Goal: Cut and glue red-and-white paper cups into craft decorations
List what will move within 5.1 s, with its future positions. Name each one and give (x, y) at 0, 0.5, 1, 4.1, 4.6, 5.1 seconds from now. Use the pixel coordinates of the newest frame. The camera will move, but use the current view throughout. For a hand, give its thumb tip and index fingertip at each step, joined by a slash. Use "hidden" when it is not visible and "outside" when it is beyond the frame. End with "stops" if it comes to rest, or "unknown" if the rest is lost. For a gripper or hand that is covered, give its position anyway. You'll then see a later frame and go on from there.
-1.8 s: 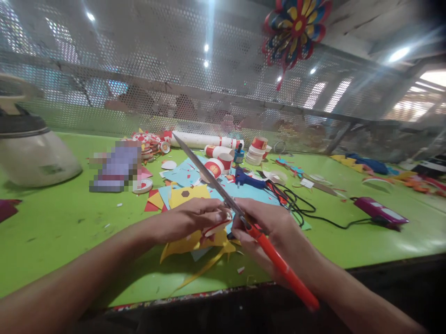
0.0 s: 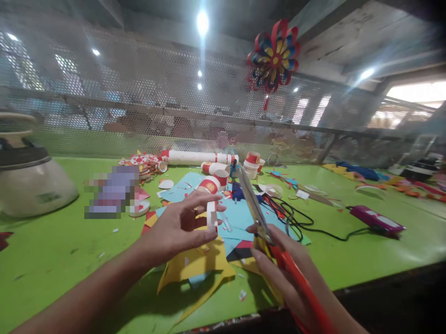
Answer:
large scissors with red and yellow handles: (264, 234) (260, 242) (257, 250) hidden hidden (265, 253)
cut paper cup base: (211, 216) (204, 200) (203, 203) (199, 200) (199, 199) (201, 204)
left hand: (220, 236)/(224, 202) (214, 212)/(204, 188) (208, 214)/(204, 190) (207, 212)/(202, 181) (207, 213)/(203, 183) (209, 215)/(204, 185)

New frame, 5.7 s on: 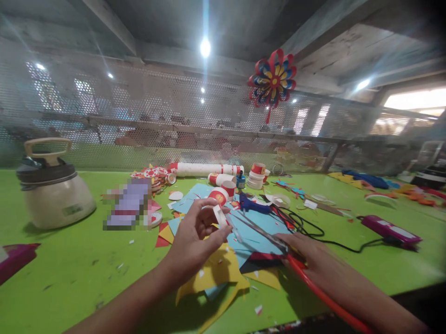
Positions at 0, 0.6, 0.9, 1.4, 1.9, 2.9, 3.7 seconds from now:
large scissors with red and yellow handles: (281, 245) (264, 235) stops
cut paper cup base: (220, 218) (218, 213) (217, 209) (213, 210) (219, 211) (224, 223) (218, 215)
left hand: (231, 228)/(220, 208) (220, 216)/(222, 199) (218, 214)/(219, 199) (206, 204)/(217, 194) (219, 213)/(219, 195) (221, 208)/(235, 208) (211, 205)/(227, 204)
right hand: (287, 258)/(273, 240) (265, 244)/(261, 229) (269, 243)/(261, 230) (228, 225)/(221, 215) (226, 211)/(226, 223) (232, 220)/(230, 227) (290, 255)/(261, 232)

